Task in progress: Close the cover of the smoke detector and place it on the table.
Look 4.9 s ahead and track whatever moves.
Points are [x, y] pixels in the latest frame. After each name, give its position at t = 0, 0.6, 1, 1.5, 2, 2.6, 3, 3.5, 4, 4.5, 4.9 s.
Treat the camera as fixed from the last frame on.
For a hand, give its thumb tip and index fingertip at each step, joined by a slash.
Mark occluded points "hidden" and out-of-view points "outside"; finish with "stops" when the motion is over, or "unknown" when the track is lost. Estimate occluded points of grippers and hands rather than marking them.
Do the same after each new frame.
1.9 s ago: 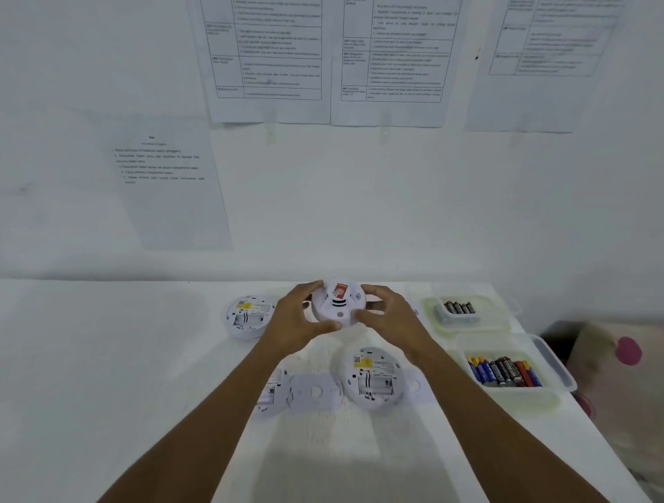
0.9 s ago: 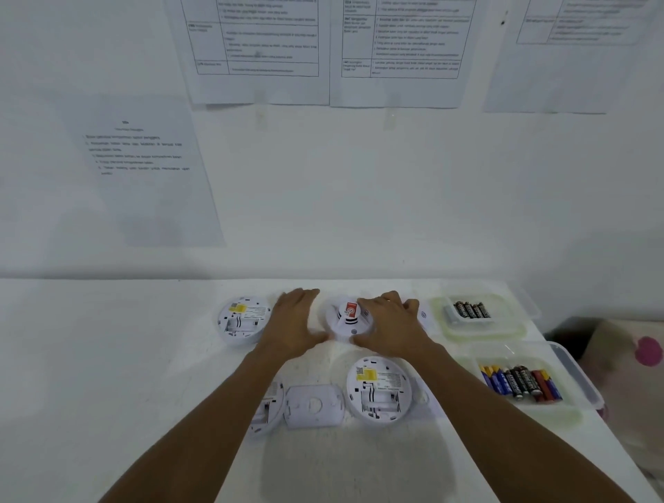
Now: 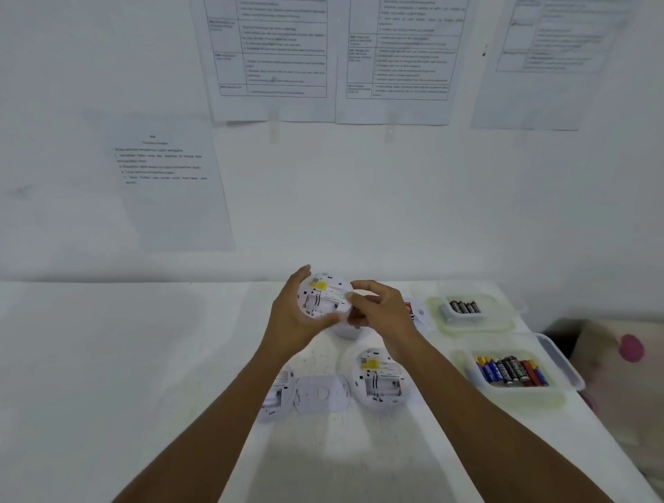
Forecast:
white round smoke detector: [325, 297] [390, 304] [405, 298] [412, 296] [411, 291] [407, 290] [406, 289] [410, 296] [410, 297] [403, 319] [386, 321]
black AA battery: [476, 307] [476, 307] [476, 307] [480, 297] [426, 303] [411, 305] [409, 305] [412, 311] [414, 313] [402, 326] [390, 339]
black AA battery: [471, 307] [471, 307] [471, 307] [471, 307] [471, 307] [471, 307] [471, 307] [470, 307] [445, 290] [413, 328] [392, 331]
left hand: [341, 308]/[311, 268] [368, 282]/[401, 289] [383, 277]/[412, 284] [391, 277]/[419, 284] [388, 277]/[416, 276] [380, 274]/[411, 274] [381, 273]/[406, 275] [387, 279]/[413, 280] [387, 279]/[415, 280] [379, 298]/[411, 304] [356, 303]/[391, 300]
right hand: [347, 296]/[347, 289] [426, 283]/[418, 277] [489, 300]/[481, 294] [481, 293]/[480, 288] [435, 300]/[442, 299] [431, 316]/[426, 303] [480, 295]/[473, 291] [471, 310]/[467, 304] [448, 287]/[448, 278] [407, 327]/[412, 309] [380, 337]/[420, 283]

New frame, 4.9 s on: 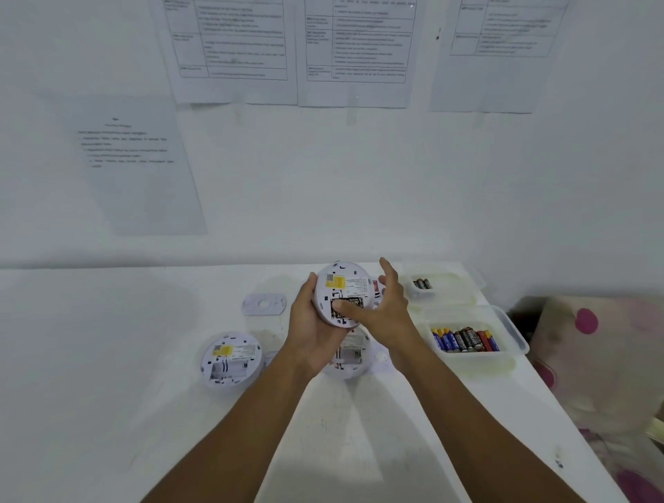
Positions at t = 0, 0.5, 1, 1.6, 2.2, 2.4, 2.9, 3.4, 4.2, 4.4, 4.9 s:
white round smoke detector: [343, 294] [230, 274] [206, 284] [234, 280] [268, 282] [272, 282] [274, 288] [270, 285] [251, 296] stops
white plastic cover plate: [264, 304] [264, 304] [255, 301] [258, 261] [266, 280] [269, 281] [272, 286] hidden hidden hidden hidden
black AA battery: [347, 310] [230, 290] [202, 297] [232, 292] hidden hidden hidden hidden hidden hidden hidden
black AA battery: [348, 302] [231, 281] [205, 289] [234, 284] hidden hidden hidden hidden hidden hidden hidden
left hand: [316, 277]/[349, 274] [199, 259]/[232, 252] [174, 269]/[208, 265] [204, 264]/[234, 260] [237, 269]/[271, 266] [241, 270]/[276, 268] [248, 273]/[279, 267] [228, 248]/[258, 249] [239, 318]/[237, 283] [236, 318]/[235, 290] [236, 314]/[233, 289]
right hand: [332, 305]/[377, 258] [276, 283]/[286, 268] [255, 312]/[254, 284] [257, 256]/[258, 254] [254, 288]/[266, 269] [256, 288]/[267, 269] [262, 285]/[285, 272] [281, 270]/[282, 258] [255, 316]/[264, 282] [258, 321]/[265, 287] [256, 318]/[270, 286]

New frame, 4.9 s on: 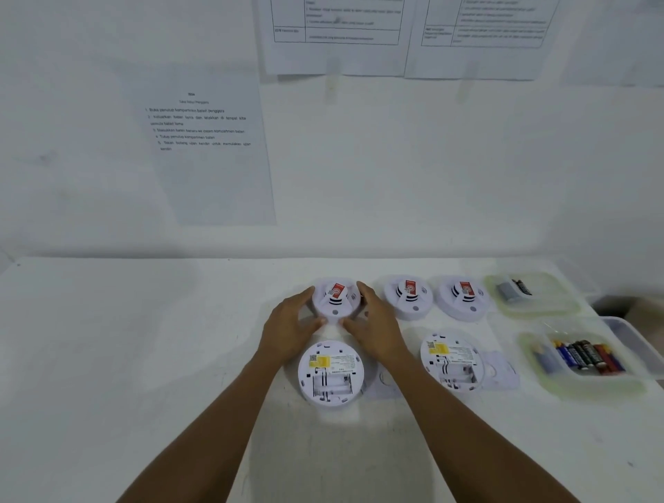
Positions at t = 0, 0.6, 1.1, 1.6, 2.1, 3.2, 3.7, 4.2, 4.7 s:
white round smoke detector: [331, 373] [336, 369] [399, 326] [432, 323] [460, 294] [478, 282] [481, 277] [476, 276] [464, 277]
black AA battery: [524, 287] [524, 287] [524, 287] [524, 287] [524, 287] [536, 287] [511, 288] [495, 293] [472, 292]
left hand: [322, 317]/[313, 288] [347, 414]/[330, 343] [416, 350]/[391, 301] [405, 304]/[438, 303] [445, 273]/[471, 276] [463, 260]/[490, 263] [463, 261]/[492, 257] [458, 261]/[488, 259] [447, 262]/[469, 259]
right hand: [343, 322]/[354, 285] [365, 336]/[356, 326] [438, 317]/[427, 315] [470, 313]/[467, 305] [549, 282]/[540, 279] [538, 279]/[534, 277] [524, 284]/[525, 282] [518, 304]/[508, 291] [531, 289]/[520, 279]

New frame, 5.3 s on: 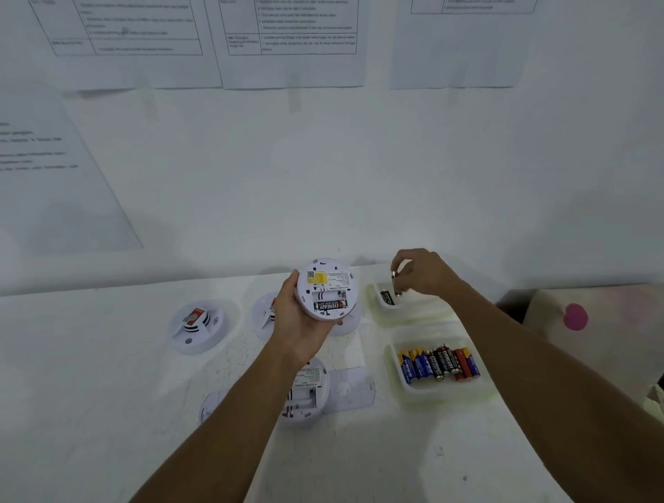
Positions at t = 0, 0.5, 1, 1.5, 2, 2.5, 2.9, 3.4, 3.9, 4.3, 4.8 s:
white round smoke detector: [327, 289] [311, 298] [271, 325] [222, 337] [139, 373] [150, 368] [184, 366] [188, 366] [184, 363] [173, 367] [187, 394]
white plastic cover plate: [213, 406] [213, 406] [213, 406] [213, 406] [201, 424] [190, 386] [142, 400] [143, 397] [136, 395] [128, 395] hidden
black AA battery: [330, 305] [310, 316] [272, 346] [223, 361] [141, 396] [154, 391] hidden hidden hidden hidden hidden
black AA battery: [395, 282] [308, 310] [268, 340] [217, 354] [133, 390] [146, 383] hidden hidden hidden hidden hidden
left hand: [301, 274]/[331, 268] [280, 283]/[317, 278] [238, 309]/[273, 305] [175, 326]/[223, 311] [94, 365]/[138, 346] [102, 361]/[150, 340] [143, 355]/[192, 341] [146, 357]/[188, 339] [142, 355]/[183, 339] [128, 352]/[175, 332] [169, 444]/[166, 374]
right hand: [397, 286]/[395, 277] [316, 308]/[313, 301] [245, 349]/[315, 274] [183, 365]/[267, 276] [219, 433]/[211, 378] [208, 370]/[215, 367] [149, 392]/[175, 357] [151, 384]/[180, 346] [141, 377]/[175, 344] [136, 365]/[178, 349] [194, 386]/[206, 363]

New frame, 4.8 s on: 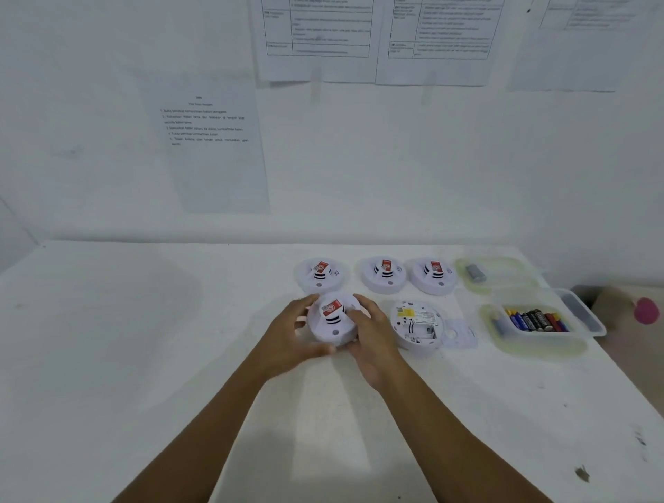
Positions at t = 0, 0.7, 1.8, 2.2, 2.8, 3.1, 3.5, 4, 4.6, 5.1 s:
white round smoke detector: [335, 317] [321, 324] stops
white round smoke detector: [417, 324] [417, 324] [420, 318] [437, 280] [432, 270] [434, 270] [438, 270] [435, 266] stops
black AA battery: hidden hidden hidden [484, 267] [484, 267] [484, 266] [491, 253] [463, 269] [439, 273] [438, 277]
left hand: [337, 345]/[321, 300] [315, 349]/[307, 312] [400, 309]/[403, 299] [414, 261]/[436, 262] [409, 253]/[432, 256] [411, 254]/[431, 257] [418, 252]/[430, 253] [413, 253]/[436, 251] stops
right hand: [345, 309]/[348, 297] [332, 344]/[339, 313] [437, 322]/[437, 303] [453, 283]/[454, 266] [492, 265]/[486, 260] [479, 270]/[473, 266] [490, 250]/[490, 247] [464, 274]/[469, 269] [451, 285]/[445, 278] [490, 263]/[484, 260]

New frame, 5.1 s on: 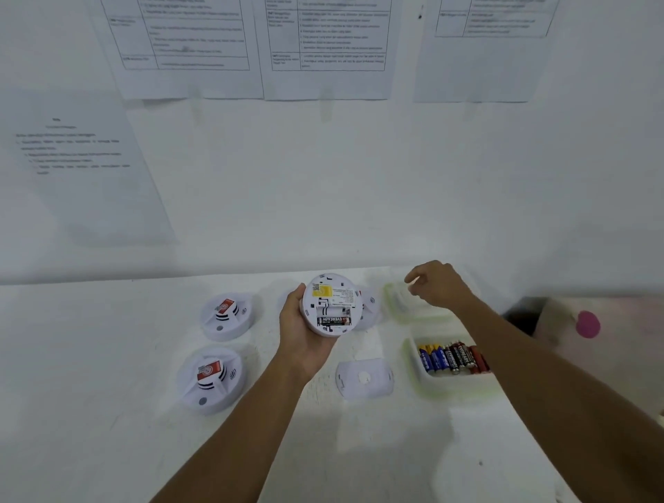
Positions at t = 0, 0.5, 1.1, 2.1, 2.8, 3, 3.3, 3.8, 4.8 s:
white round smoke detector: [332, 305] [334, 300] [339, 303] [314, 348] [283, 359] [286, 363] [306, 365] [297, 361] [299, 354]
white plastic cover plate: [364, 379] [364, 379] [364, 379] [364, 379] [358, 378] [354, 377] [326, 350] [316, 359] [308, 350]
black AA battery: [334, 320] [337, 314] [341, 318] [309, 374] [283, 383] [285, 385] [308, 389] [293, 386] hidden
black AA battery: hidden [409, 296] [366, 284] [316, 360] [285, 368] [288, 372] [311, 373] [296, 371] hidden
left hand: [309, 288]/[338, 283] [311, 285]/[336, 279] [310, 281]/[344, 281] [288, 324]/[317, 315] [253, 341]/[284, 333] [255, 344]/[286, 334] [278, 345]/[309, 336] [269, 343]/[303, 336] [278, 335]/[300, 322]
right hand: [412, 290]/[407, 287] [409, 294]/[403, 290] [370, 283]/[366, 267] [292, 364]/[346, 297] [348, 395]/[343, 361] [342, 365]/[339, 356] [305, 349]/[307, 334] [293, 375]/[302, 341] [287, 356]/[304, 329]

